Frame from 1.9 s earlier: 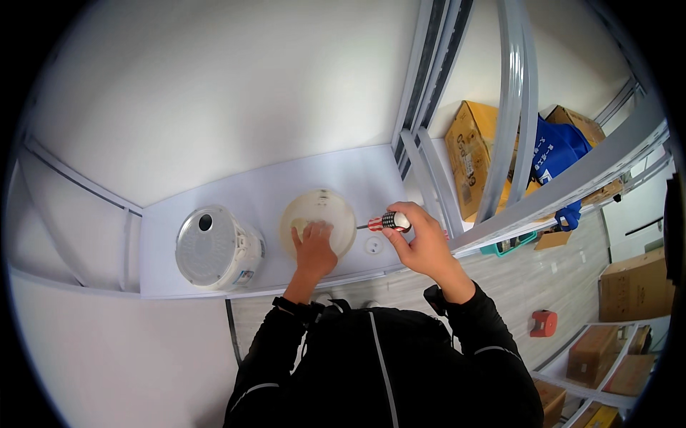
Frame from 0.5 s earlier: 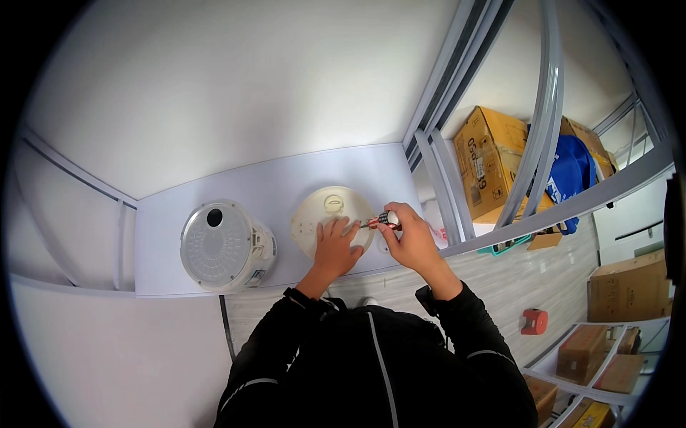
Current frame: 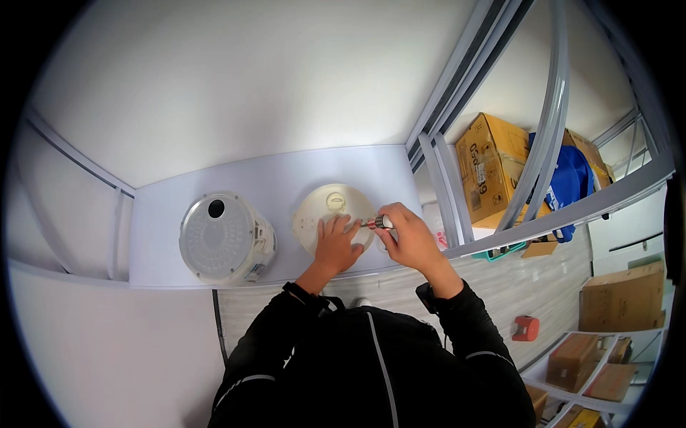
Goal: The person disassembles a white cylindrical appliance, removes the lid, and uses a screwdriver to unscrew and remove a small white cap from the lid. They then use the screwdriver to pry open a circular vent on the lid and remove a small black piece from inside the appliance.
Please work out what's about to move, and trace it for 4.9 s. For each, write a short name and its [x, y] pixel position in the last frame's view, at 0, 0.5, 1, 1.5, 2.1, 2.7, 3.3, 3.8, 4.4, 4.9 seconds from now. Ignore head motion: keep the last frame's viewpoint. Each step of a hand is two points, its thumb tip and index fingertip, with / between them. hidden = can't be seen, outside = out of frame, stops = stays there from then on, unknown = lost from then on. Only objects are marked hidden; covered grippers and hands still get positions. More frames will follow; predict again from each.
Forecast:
flag-patterned screwdriver: [377, 223] [372, 222] [373, 229] [378, 234] [368, 236] [365, 237] [375, 228] [381, 232] [377, 233] [404, 225]
round cream plastic lid: [334, 220] [332, 222] [334, 220] [331, 230] [332, 231] [328, 235] [329, 233] [335, 234] [336, 232] [340, 229]
left hand: [359, 248]/[358, 222] [358, 250]/[359, 224] [357, 250]/[361, 226] [358, 257]/[359, 232] [360, 258]/[360, 232] [363, 243]/[361, 234] [365, 234]/[362, 231] [368, 240]/[368, 234] [361, 237]/[357, 232] [358, 232]/[350, 230]
right hand: [378, 231]/[381, 214] [371, 228]/[374, 214] [382, 240]/[381, 220] [384, 239]/[387, 222] [368, 245]/[363, 225] [364, 246]/[362, 226] [376, 233]/[373, 214] [381, 237]/[379, 212] [382, 238]/[380, 212] [407, 233]/[412, 209]

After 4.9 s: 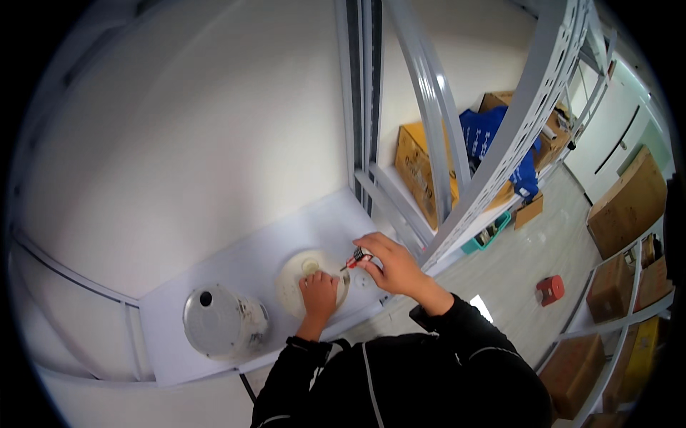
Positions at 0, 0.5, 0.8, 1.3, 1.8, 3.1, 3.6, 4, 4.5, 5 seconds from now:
flag-patterned screwdriver: [357, 259] [369, 259] [380, 251] [380, 254] [357, 266] [343, 274] [340, 279] [342, 276] [342, 279] [337, 281]
round cream plastic lid: [311, 282] [317, 281] [325, 278] [325, 278] [314, 283] [311, 283] [312, 283] stops
left hand: [336, 279]/[329, 281] [348, 273]/[343, 274] [361, 275]/[356, 274] [349, 273]/[346, 267] [334, 287]/[326, 278] [347, 297]/[340, 286] [348, 293]/[336, 291] [348, 295]/[341, 287] [350, 298]/[344, 286] [353, 301]/[345, 289]
right hand: [363, 264]/[356, 243] [376, 262]/[371, 244] [388, 256]/[385, 239] [385, 261]/[382, 244] [363, 273]/[359, 255] [336, 282]/[341, 265] [331, 282]/[345, 272] [347, 280]/[356, 267] [353, 277]/[348, 265] [334, 285]/[332, 271]

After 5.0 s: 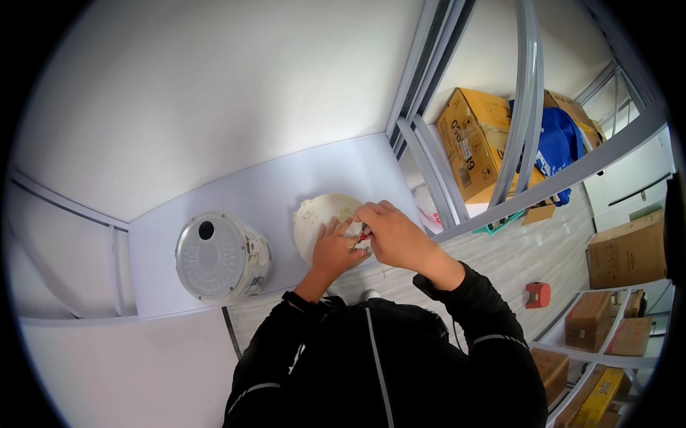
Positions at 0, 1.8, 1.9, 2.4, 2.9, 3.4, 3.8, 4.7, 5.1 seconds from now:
flag-patterned screwdriver: [363, 234] [400, 207] [403, 205] [423, 218] [413, 223] [406, 219] [419, 234] [388, 241] [391, 236]
round cream plastic lid: [332, 230] [329, 229] [326, 230] [325, 230] [325, 231] [326, 225] [324, 226] [352, 223] [347, 232]
left hand: [364, 255]/[358, 240] [368, 232]/[368, 228] [373, 232]/[372, 228] [376, 234]/[377, 226] [344, 250]/[339, 240] [351, 266]/[354, 242] [346, 257]/[356, 238] [364, 277]/[360, 267] [371, 298]/[343, 261]
right hand: [358, 238]/[361, 221] [404, 214]/[409, 191] [408, 213]/[414, 192] [425, 228]/[431, 207] [408, 227]/[419, 198] [393, 219]/[396, 202] [408, 234]/[410, 225] [374, 215]/[370, 214] [368, 247]/[380, 227]

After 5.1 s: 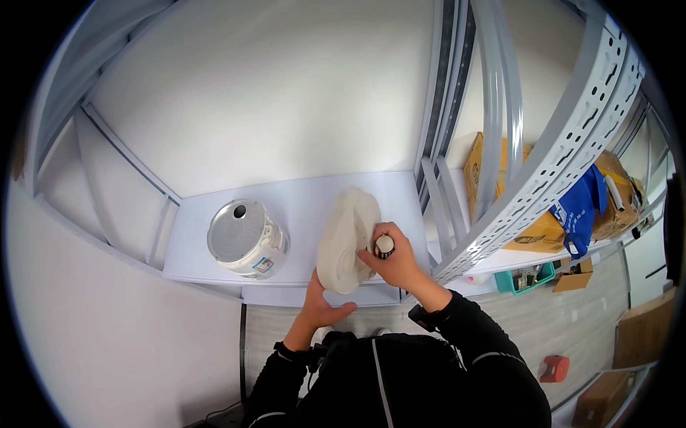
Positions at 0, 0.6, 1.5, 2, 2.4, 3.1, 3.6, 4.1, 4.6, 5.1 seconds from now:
flag-patterned screwdriver: [383, 248] [374, 270] [379, 256] [365, 269] [367, 269] [381, 248] [399, 240] [307, 226] [261, 245] [258, 252]
round cream plastic lid: [348, 240] [351, 254] [325, 251] [326, 248] [327, 245] [340, 241] [342, 239] [330, 235] stops
white plastic handle piece: [364, 233] [351, 246] [362, 250] [363, 242] [369, 243] [369, 223] stops
left hand: [353, 300]/[337, 261] [329, 261]/[309, 232] [317, 274]/[324, 269] [314, 274]/[317, 277] [314, 275]/[318, 277] [334, 277]/[335, 274] [335, 269]/[337, 263] [253, 263]/[249, 254] [239, 263]/[229, 239] [237, 266]/[229, 250]
right hand: [361, 254]/[374, 238] [363, 272]/[353, 238] [370, 257]/[368, 241] [368, 273]/[363, 266] [371, 274]/[371, 269] [378, 252]/[374, 242] [386, 236]/[390, 227] [300, 239]/[315, 211] [253, 252]/[272, 231] [253, 250]/[273, 230]

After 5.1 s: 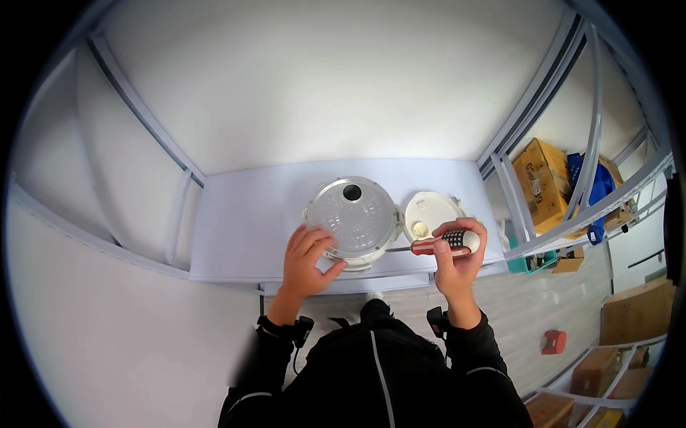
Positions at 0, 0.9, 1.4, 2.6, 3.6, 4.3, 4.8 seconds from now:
flag-patterned screwdriver: [437, 245] [433, 252] [452, 261] [401, 239] [384, 228] stops
left hand: [340, 261]/[333, 242] [369, 259]/[365, 251] [333, 256]/[335, 249] [370, 251]/[366, 245] [368, 252]/[363, 247] stops
right hand: [434, 243]/[457, 220] [424, 252]/[449, 229] [445, 259]/[471, 239] [376, 239]/[402, 211] [377, 226]/[379, 194] [372, 233]/[370, 199] [377, 226]/[375, 189]

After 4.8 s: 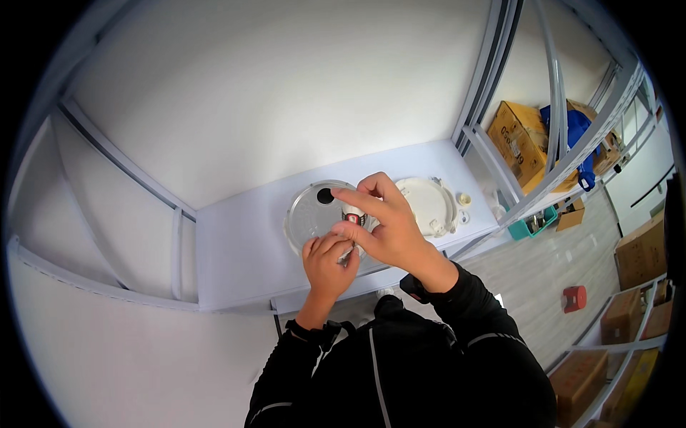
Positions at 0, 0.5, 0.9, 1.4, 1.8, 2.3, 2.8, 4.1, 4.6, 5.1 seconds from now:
flag-patterned screwdriver: [353, 219] [352, 212] [355, 220] [359, 213] [351, 213] [352, 224] [350, 226] [354, 215] [351, 231] [376, 228]
right hand: [351, 220]/[339, 185] [351, 218]/[341, 184] [354, 224]/[344, 198] [351, 225]/[347, 190] [346, 231]/[342, 196] [345, 234]/[340, 200] [351, 231]/[340, 200] [357, 217]/[348, 183] [357, 236]/[345, 209] [383, 233]/[382, 202]

